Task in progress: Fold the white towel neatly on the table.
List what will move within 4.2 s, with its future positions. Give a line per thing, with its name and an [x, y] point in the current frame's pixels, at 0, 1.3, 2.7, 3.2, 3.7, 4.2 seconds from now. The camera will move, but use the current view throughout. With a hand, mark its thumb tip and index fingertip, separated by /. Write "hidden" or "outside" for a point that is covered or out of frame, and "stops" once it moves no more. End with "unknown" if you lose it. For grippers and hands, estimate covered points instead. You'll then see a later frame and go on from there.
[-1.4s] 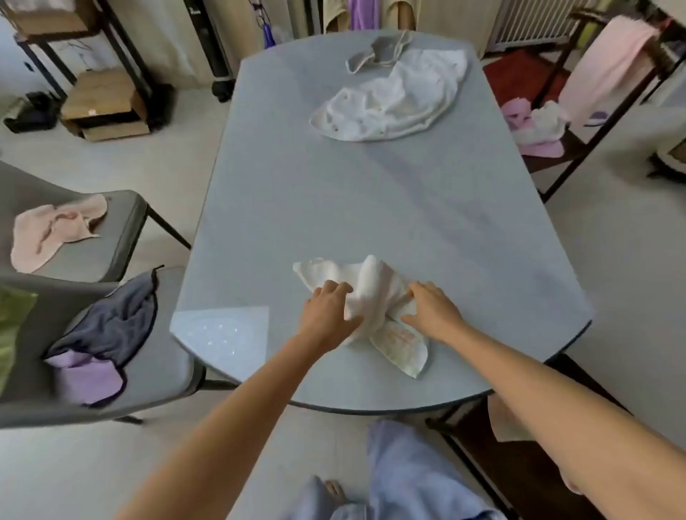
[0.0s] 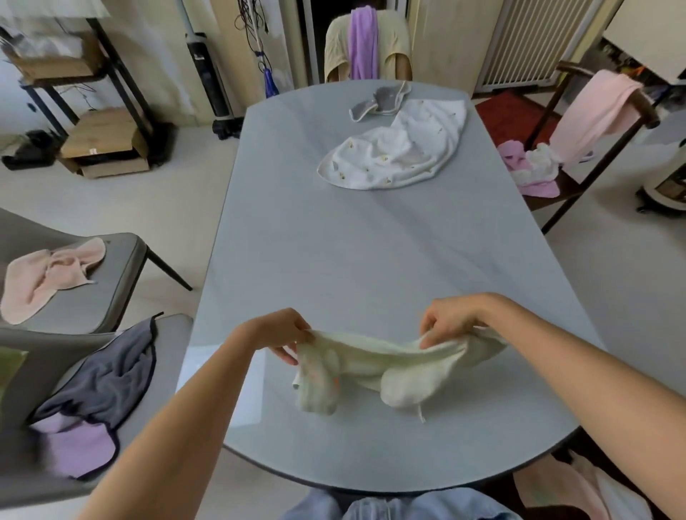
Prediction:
white and pale green towel: [384, 367] [342, 273] [349, 301] [351, 308] [355, 309] [360, 309]
left hand: [312, 338]/[316, 348] [290, 316]/[296, 306] [426, 328]/[409, 270] [432, 357]/[418, 292] [444, 332]/[435, 316] [470, 354]/[466, 345]
right hand: [422, 347]/[425, 348] [442, 321]/[408, 291] [454, 301]/[469, 292] [464, 334]/[463, 315] [465, 286]/[470, 280] [460, 271]/[463, 271]

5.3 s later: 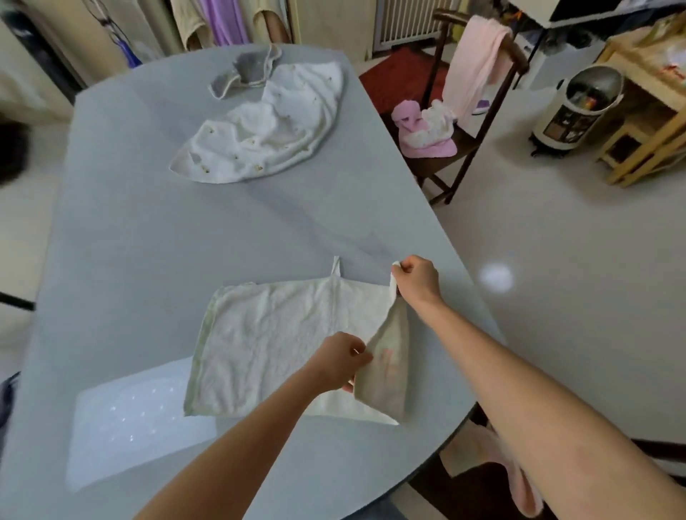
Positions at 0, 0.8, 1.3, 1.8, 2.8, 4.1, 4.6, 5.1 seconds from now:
white and pale green towel: [305, 343] [247, 356] [241, 361] [199, 360] [178, 380] [214, 344] stops
left hand: [366, 352]/[368, 365] [164, 379]/[175, 382] [157, 403]/[161, 403] [88, 390]/[97, 385] [136, 354]/[101, 362] [187, 321]/[166, 300] [234, 330]/[211, 301] [246, 332]/[231, 298]
right hand: [398, 267]/[398, 278] [200, 289]/[196, 291] [195, 295]/[169, 302] [194, 277]/[180, 285] [270, 303]/[252, 301] [201, 309]/[201, 282] [256, 302]/[276, 291] [241, 319]/[252, 318]

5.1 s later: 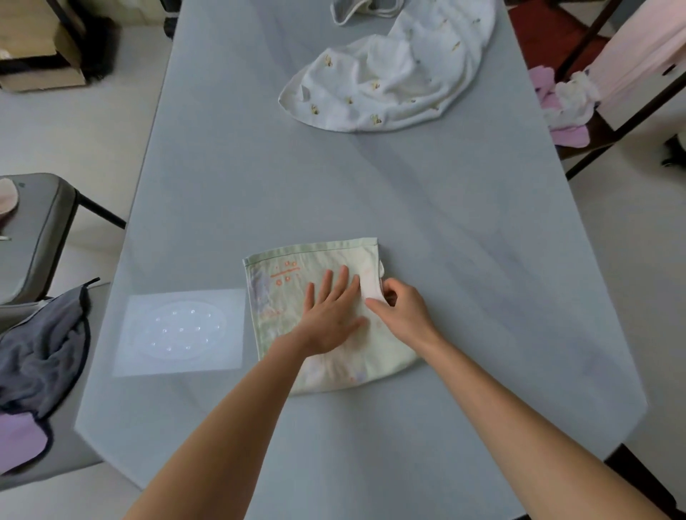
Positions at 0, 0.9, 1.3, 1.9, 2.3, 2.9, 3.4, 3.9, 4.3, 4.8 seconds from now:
white and pale green towel: [327, 314] [330, 304] [334, 319] [329, 323] [329, 320] [337, 385] [329, 341] [327, 341] [329, 310] [337, 328]
left hand: [364, 316]/[355, 272] [367, 367]/[359, 316] [312, 397]/[308, 347] [301, 389]/[321, 337] [301, 388]/[319, 337] [277, 400]/[250, 408] [255, 305]/[254, 309] [285, 315]/[277, 290] [281, 285]/[281, 278] [273, 379]/[295, 360]
right hand: [367, 302]/[379, 306] [393, 337]/[402, 304] [380, 355]/[394, 320] [387, 371]/[360, 343] [382, 356]/[351, 321] [398, 397]/[410, 392] [373, 292]/[382, 292] [370, 315]/[369, 297] [379, 285]/[376, 278] [405, 370]/[384, 360]

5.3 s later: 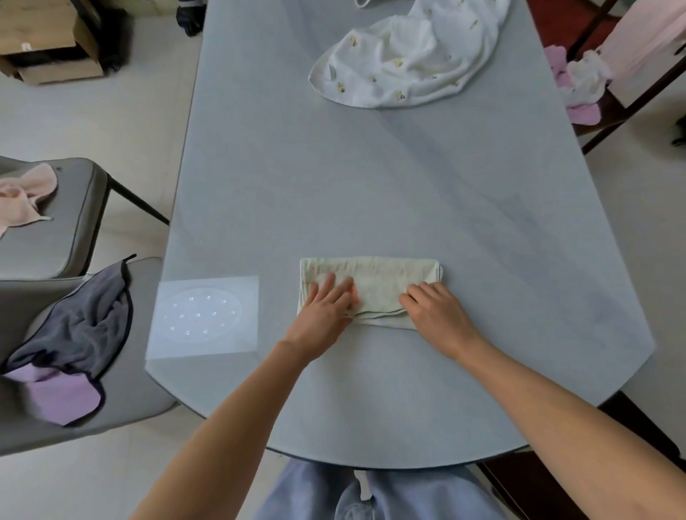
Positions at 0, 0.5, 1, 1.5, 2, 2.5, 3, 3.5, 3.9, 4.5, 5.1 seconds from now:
white and pale green towel: [372, 289] [370, 293] [369, 276] [372, 284] [371, 288] [346, 293] [332, 292] [377, 278] [407, 291] [400, 251] [380, 261]
left hand: [348, 314]/[351, 297] [348, 288]/[351, 284] [359, 290]/[357, 260] [357, 296]/[342, 254] [324, 280]/[307, 272] [314, 283]/[296, 281] [297, 284]/[296, 300] [412, 292]/[398, 276] [367, 260]/[347, 257] [366, 264]/[366, 249] [358, 227]/[341, 245]
right hand: [421, 306]/[411, 309] [395, 299]/[395, 300] [369, 285]/[378, 255] [405, 291]/[430, 270] [424, 293]/[453, 289] [403, 295]/[423, 266] [347, 298]/[352, 275] [403, 267]/[399, 277] [415, 285]/[428, 279] [407, 259]/[400, 241] [385, 217]/[391, 234]

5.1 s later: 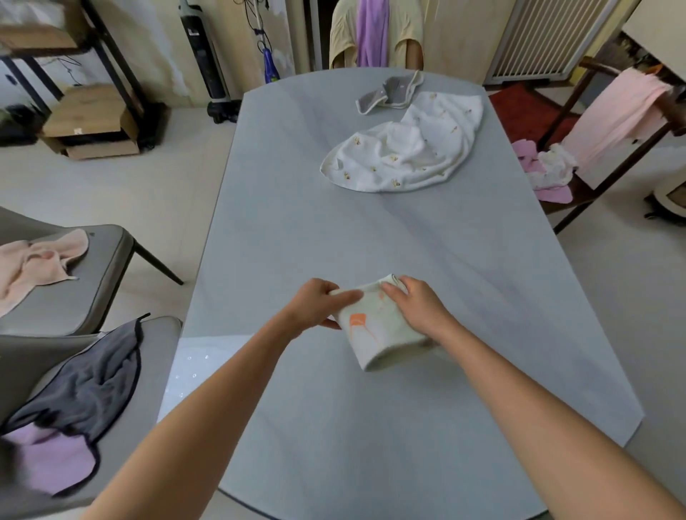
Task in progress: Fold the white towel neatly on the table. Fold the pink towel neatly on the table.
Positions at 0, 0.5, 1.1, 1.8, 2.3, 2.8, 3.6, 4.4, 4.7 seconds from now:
white and pale green towel: [381, 325] [388, 305] [322, 303] [247, 309] [248, 311] stops
pale pink towel with peach trim: [588, 503] [588, 503] [588, 503] [588, 503] [588, 503] [588, 503] outside outside outside
left hand: [361, 291]/[346, 306] [368, 304]/[373, 283] [296, 281]/[309, 298] [224, 298]/[220, 279] [239, 307]/[227, 283] [432, 357]/[428, 350] outside outside outside
right hand: [384, 282]/[390, 297] [402, 293]/[399, 300] [334, 264]/[337, 273] [255, 298]/[262, 276] [251, 304]/[254, 287] [503, 367]/[495, 362] outside outside outside

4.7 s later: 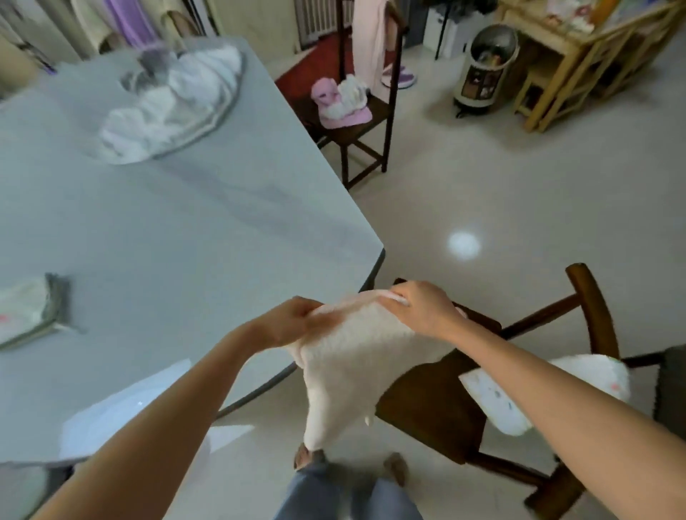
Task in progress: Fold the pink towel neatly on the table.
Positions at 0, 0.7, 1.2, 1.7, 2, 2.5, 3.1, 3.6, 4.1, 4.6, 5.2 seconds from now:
pale pink towel with peach trim: [359, 359] [122, 395] [123, 342] [148, 276] [143, 288] [169, 272] [187, 265] [201, 254] [162, 267] [141, 275] [135, 283]
left hand: [337, 313]/[336, 329] [77, 362]/[73, 374] [30, 308]/[45, 310] [104, 249]/[96, 225] [177, 277]/[162, 230] [219, 270]/[204, 212] [209, 235]/[184, 209] [93, 265]/[92, 254] [35, 276]/[42, 276] [58, 333]/[46, 323] [78, 327]/[59, 305]
right hand: [380, 297]/[406, 313] [171, 319]/[178, 312] [166, 248]/[187, 243] [188, 206]/[188, 195] [228, 226]/[218, 199] [250, 205]/[254, 203] [250, 211]/[267, 193] [158, 252]/[169, 232] [121, 278]/[131, 249] [104, 323]/[113, 296] [105, 319]/[113, 288]

